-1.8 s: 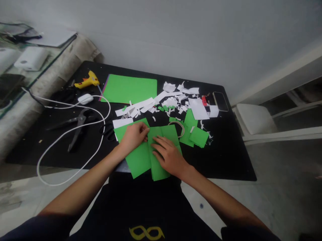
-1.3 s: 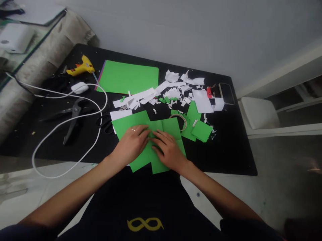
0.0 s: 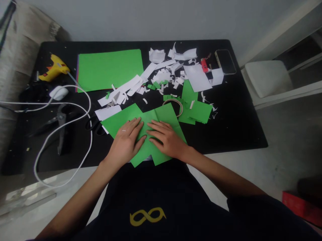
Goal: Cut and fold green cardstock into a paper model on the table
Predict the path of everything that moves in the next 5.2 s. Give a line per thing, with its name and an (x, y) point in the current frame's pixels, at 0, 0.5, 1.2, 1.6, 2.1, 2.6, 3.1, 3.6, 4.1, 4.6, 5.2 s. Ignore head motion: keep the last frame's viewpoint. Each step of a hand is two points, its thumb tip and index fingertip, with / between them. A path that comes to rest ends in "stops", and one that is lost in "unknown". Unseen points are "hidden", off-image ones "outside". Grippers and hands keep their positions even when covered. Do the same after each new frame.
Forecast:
folded green cardstock sheet: (160, 133) (161, 133) (160, 133) (162, 134) (162, 133) (157, 129) (152, 123) (150, 125) stops
left hand: (146, 137)/(146, 123) (146, 137)/(146, 123) (147, 136)/(146, 124) (146, 136)/(145, 124) (146, 136)/(145, 124) (150, 138)/(141, 123) (156, 148)/(162, 145) (161, 151)/(165, 149) (161, 150)/(165, 148) (162, 151)/(164, 149) (156, 147)/(162, 147)
right hand: (150, 138)/(144, 133) (150, 138)/(146, 133) (150, 138)/(147, 130) (157, 120)/(151, 121) (173, 150)/(167, 149) (165, 151)/(162, 143) (170, 139)/(162, 139) (167, 144)/(163, 140) (168, 150)/(165, 152) (167, 150)/(165, 154) (165, 149)/(162, 151)

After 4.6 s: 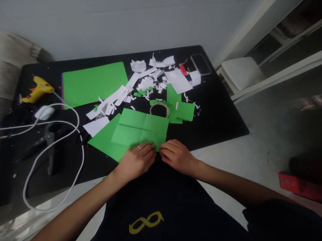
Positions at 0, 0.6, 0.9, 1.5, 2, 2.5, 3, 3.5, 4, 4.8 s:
folded green cardstock sheet: (141, 131) (140, 132) (140, 132) (141, 131) (141, 131) (132, 126) (146, 132) (154, 135) (150, 157) (143, 148)
left hand: (155, 153)/(157, 151) (149, 151)/(155, 150) (152, 150)/(157, 142) (149, 149)/(147, 131) (148, 148)/(147, 131) (146, 146)/(139, 125) (144, 144)/(143, 129) (134, 138)/(126, 122) (99, 136)/(125, 128) (138, 160)/(141, 151)
right hand: (160, 152)/(159, 156) (157, 152)/(156, 153) (158, 151)/(158, 154) (152, 148)/(152, 145) (161, 144)/(159, 134) (166, 140)/(164, 135) (157, 146)/(151, 142) (158, 162)/(158, 145) (167, 135)/(165, 135) (153, 156)/(149, 155)

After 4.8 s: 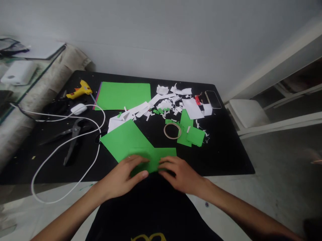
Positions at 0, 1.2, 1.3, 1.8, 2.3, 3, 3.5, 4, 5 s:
folded green cardstock sheet: (152, 161) (156, 156) (157, 154) (155, 149) (151, 165) (153, 171) (153, 172) (153, 169) (152, 175)
left hand: (147, 171)/(151, 163) (159, 151)/(160, 150) (160, 151)/(162, 150) (148, 147)/(149, 139) (148, 147)/(150, 138) (146, 148)/(152, 139) stops
right hand: (160, 172)/(156, 169) (163, 152)/(162, 151) (163, 151)/(163, 149) (176, 139)/(184, 128) (166, 139)/(166, 132) (160, 141)/(161, 135) (159, 143)/(160, 138) (159, 143)/(160, 140) (159, 144)/(157, 139)

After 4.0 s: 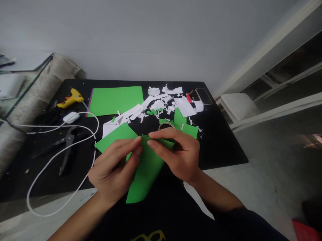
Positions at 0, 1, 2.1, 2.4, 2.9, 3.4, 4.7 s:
folded green cardstock sheet: (145, 167) (143, 172) (143, 171) (142, 170) (143, 175) (143, 176) (152, 168)
left hand: (138, 148)/(142, 139) (139, 149)/(141, 139) (141, 142)/(139, 142) (142, 143)/(140, 142) (145, 142)/(141, 137) (142, 143)/(141, 144) (128, 137)/(127, 141)

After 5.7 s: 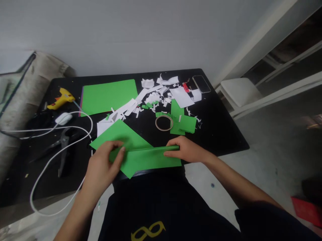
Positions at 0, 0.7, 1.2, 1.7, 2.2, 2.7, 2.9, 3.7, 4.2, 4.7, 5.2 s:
folded green cardstock sheet: (148, 159) (143, 156) (132, 160) (131, 162) (128, 165) (127, 170) (127, 168) (130, 160) (141, 161) (137, 166) (139, 169)
left hand: (129, 148)/(126, 147) (144, 142)/(142, 142) (137, 140)/(135, 142) (137, 142)/(135, 141) (141, 146)/(137, 146) (140, 149)/(136, 150) (141, 147)/(137, 149) (129, 135)/(130, 140) (140, 138)/(139, 143) (145, 140)/(143, 144) (150, 150)/(150, 154)
right hand: (163, 154)/(166, 155) (158, 142)/(161, 138) (149, 152)/(149, 141) (148, 150)/(148, 141) (147, 155)/(148, 146) (148, 156)/(148, 149) (146, 159)/(146, 146) (151, 146)/(152, 143) (165, 142)/(167, 139) (165, 148)/(168, 148) (152, 146)/(154, 149)

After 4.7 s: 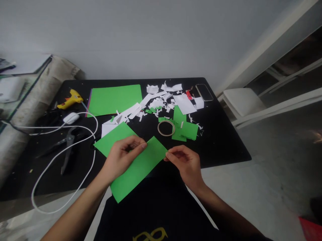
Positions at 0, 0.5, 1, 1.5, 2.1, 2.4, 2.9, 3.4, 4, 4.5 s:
folded green cardstock sheet: (138, 169) (140, 172) (145, 170) (149, 162) (153, 157) (153, 157) (149, 157) (148, 157) (148, 159) (157, 148)
left hand: (147, 143)/(145, 147) (152, 154)/(151, 158) (148, 157)/(147, 162) (142, 155)/(139, 159) (148, 164)/(157, 153) (149, 164)/(155, 154) (140, 166)/(137, 153) (140, 165)/(132, 148) (106, 153)/(118, 141) (135, 144)/(144, 147)
right hand: (166, 153)/(169, 153) (154, 150)/(156, 153) (155, 156)/(156, 157) (162, 150)/(162, 153) (162, 157)/(153, 151) (164, 159)/(154, 151) (164, 159)/(157, 149) (157, 158)/(147, 150) (154, 158)/(155, 158) (162, 141)/(155, 137)

